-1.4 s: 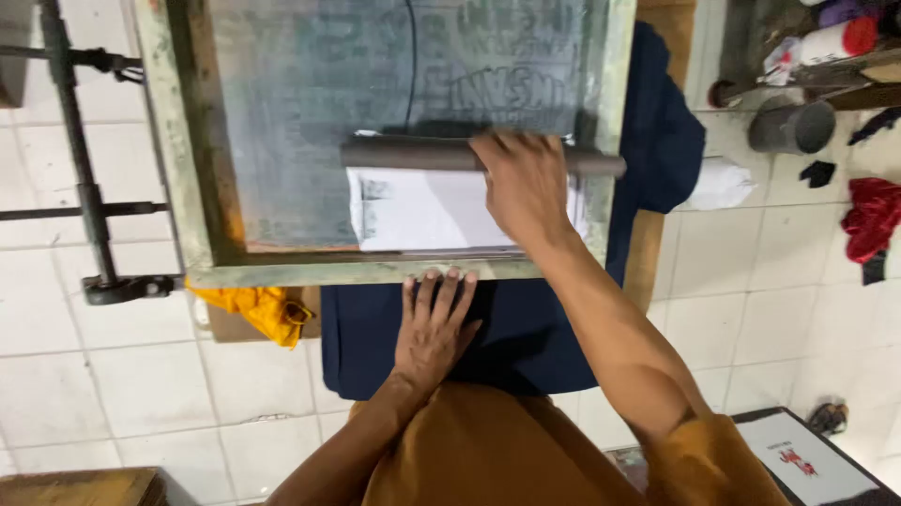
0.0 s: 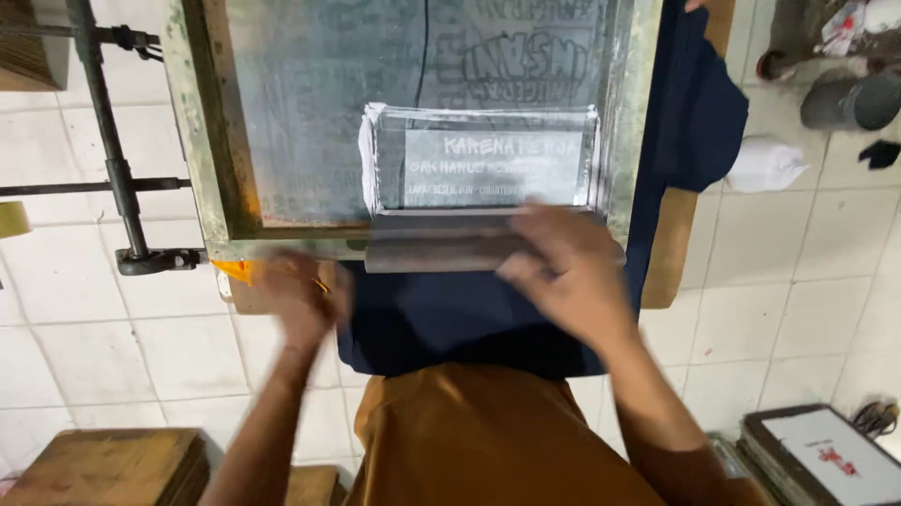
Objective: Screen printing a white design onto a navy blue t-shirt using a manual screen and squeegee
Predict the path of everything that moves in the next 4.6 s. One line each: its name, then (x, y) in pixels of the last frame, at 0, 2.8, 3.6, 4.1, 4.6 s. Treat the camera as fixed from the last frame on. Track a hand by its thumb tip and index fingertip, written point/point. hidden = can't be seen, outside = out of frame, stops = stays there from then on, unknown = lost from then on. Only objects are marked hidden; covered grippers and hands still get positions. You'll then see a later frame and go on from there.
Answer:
screen printing frame: (415, 77) outside (403, 65) (408, 70) (407, 60)
dark wooden squeegee: (490, 245) outside (483, 239) (483, 229) (478, 232)
right hand: (501, 252)/(509, 226) (441, 430)/(426, 409) (630, 203)/(637, 176) (622, 196)/(628, 170) (622, 198)/(627, 169)

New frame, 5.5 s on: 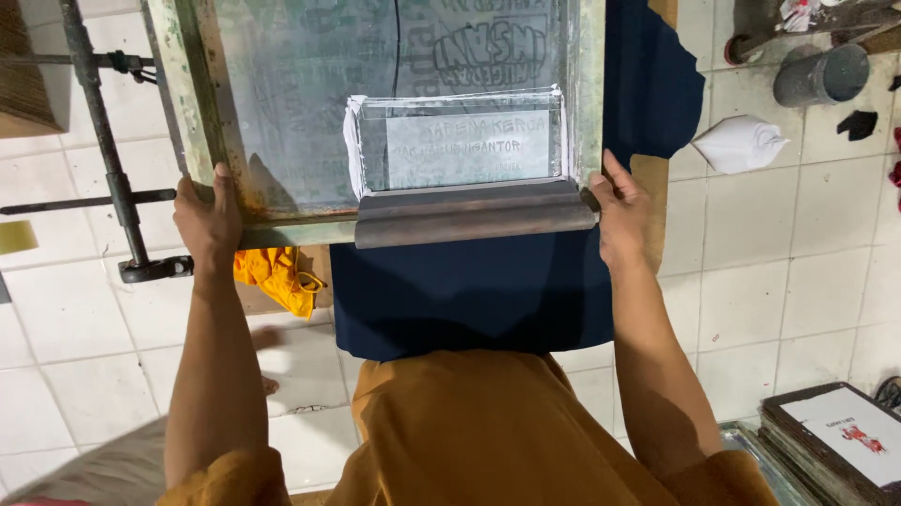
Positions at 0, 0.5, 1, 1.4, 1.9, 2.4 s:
screen printing frame: (387, 70) (380, 61) (367, 51) (372, 47) (360, 39) (362, 59)
dark wooden squeegee: (473, 215) (469, 208) (473, 184) (462, 73) (457, 94) (464, 146)
left hand: (219, 165)/(206, 189) (457, 283)/(451, 252) (475, 265)/(468, 223) (476, 275)/(468, 230) (474, 267)/(468, 225) (473, 267)/(468, 226)
right hand: (597, 173)/(606, 148) (462, 218)/(454, 198) (477, 196)/(475, 181) (466, 89)/(465, 76) (470, 119)/(453, 98) (471, 155)/(456, 141)

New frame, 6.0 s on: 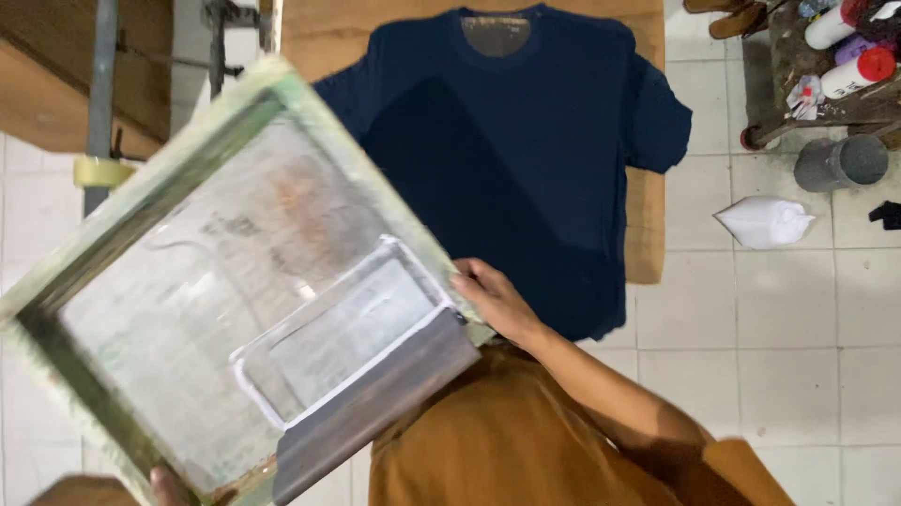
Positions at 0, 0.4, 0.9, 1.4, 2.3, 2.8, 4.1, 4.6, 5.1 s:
screen printing frame: (232, 302) (378, 157) (434, 98) (435, 92) (438, 90) (437, 89) (433, 163) stops
dark wooden squeegee: (374, 402) (448, 277) (486, 201) (487, 199) (488, 205) (487, 208) (482, 195) stops
navy blue t-shirt: (500, 169) (500, 169) (500, 169) (500, 169) (500, 169) (500, 169) (490, 266) (496, 285) (492, 278)
left hand: (161, 432)/(180, 486) (237, 225)/(232, 268) (298, 143)/(289, 176) (309, 140)/(294, 172) (308, 156)/(292, 178) (310, 153)/(293, 175) (369, 352)/(371, 354) (362, 355)/(366, 362) (360, 355)/(365, 369)
right hand: (455, 280)/(446, 272) (562, 234)/(558, 224) (596, 178)/(602, 165) (590, 168)/(598, 153) (584, 170)/(593, 152) (590, 184)/(600, 165) (582, 345)/(594, 334) (615, 361)/(623, 369) (607, 367)/(612, 380)

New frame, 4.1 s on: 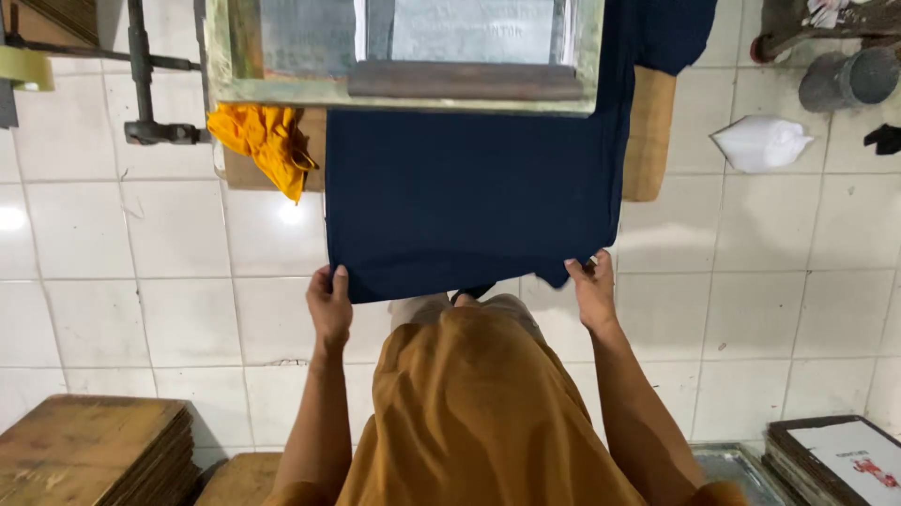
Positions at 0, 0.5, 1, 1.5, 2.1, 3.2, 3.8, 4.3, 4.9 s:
screen printing frame: (404, 35) (404, 35) (404, 35) (404, 35) outside outside outside outside outside
dark wooden squeegee: (462, 82) (462, 82) (462, 82) (462, 82) (462, 82) (462, 82) (473, 45) outside (473, 0)
navy blue t-shirt: (472, 169) (476, 188) (472, 182) (468, 167) (464, 119) stops
left hand: (338, 267)/(340, 269) (329, 270)/(335, 277) (327, 270)/(334, 285) (331, 264)/(310, 254) (359, 106)/(327, 48) (361, 90)/(323, 48) (470, 148)/(468, 82) (468, 151)/(467, 89) (465, 135)/(465, 82)
right hand: (568, 257)/(581, 246) (602, 274)/(610, 281) (593, 280)/(596, 292) (578, 285)/(586, 295) (588, 93)/(591, 80) (597, 63)/(626, 37) (467, 35)/(454, 17) outside outside

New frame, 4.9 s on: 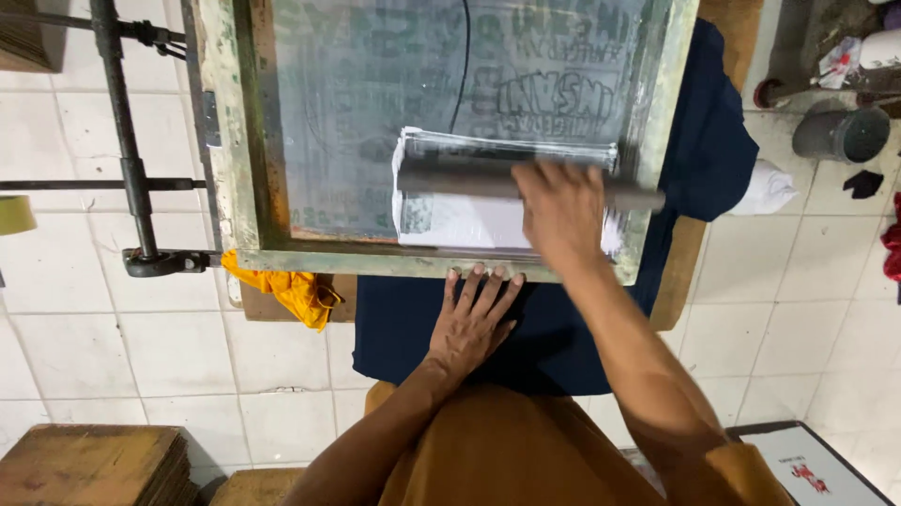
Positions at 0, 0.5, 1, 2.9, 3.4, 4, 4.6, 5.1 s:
screen printing frame: (448, 91) (444, 90) (456, 114) outside outside (278, 316) (440, 124) (447, 115)
dark wooden squeegee: (529, 184) (530, 161) (517, 266) outside outside (416, 433) (500, 282) (510, 267)
left hand: (514, 318)/(521, 280) (512, 323)/(521, 281) (492, 330)/(501, 299) unknown
right hand: (530, 199)/(516, 176) (532, 174)/(523, 158) (518, 273)/(507, 262) outside (425, 500)/(445, 484) (542, 371)/(528, 349) (642, 255)/(648, 232) (652, 237)/(663, 216)

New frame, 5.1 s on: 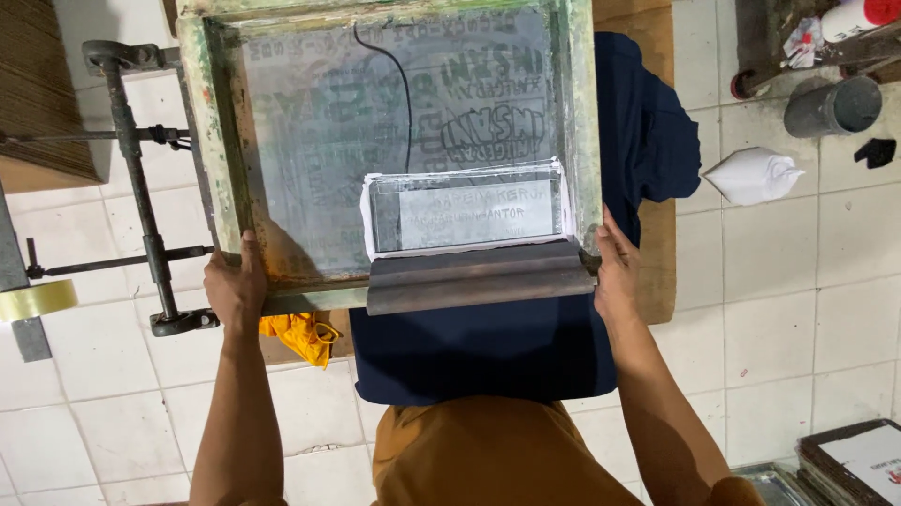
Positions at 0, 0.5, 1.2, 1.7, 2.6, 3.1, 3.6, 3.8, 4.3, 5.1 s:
screen printing frame: (398, 155) (382, 148) (379, 154) (405, 140) (406, 211) (406, 211) (406, 211) (406, 211) (406, 211) (391, 134)
navy blue t-shirt: (481, 337) (481, 337) (481, 337) (481, 337) (484, 359) (493, 359) (498, 385) (500, 388) (494, 361) (476, 342)
left hand: (248, 232)/(240, 264) (250, 234)/(240, 268) (251, 238)/(239, 267) (258, 240)/(231, 247) (366, 422)/(358, 419) (357, 420)/(360, 421) (364, 455)/(368, 458) (366, 459)/(367, 461) (366, 455)/(364, 459) (374, 311)/(348, 277)
right hand: (601, 228)/(608, 207) (592, 239)/(600, 214) (598, 261)/(595, 241) (597, 259)/(601, 240) (594, 395)/(600, 387) (585, 394)/(599, 385) (632, 428)/(626, 430) (633, 439)/(633, 444) (633, 430)/(634, 437) (591, 270)/(597, 256)

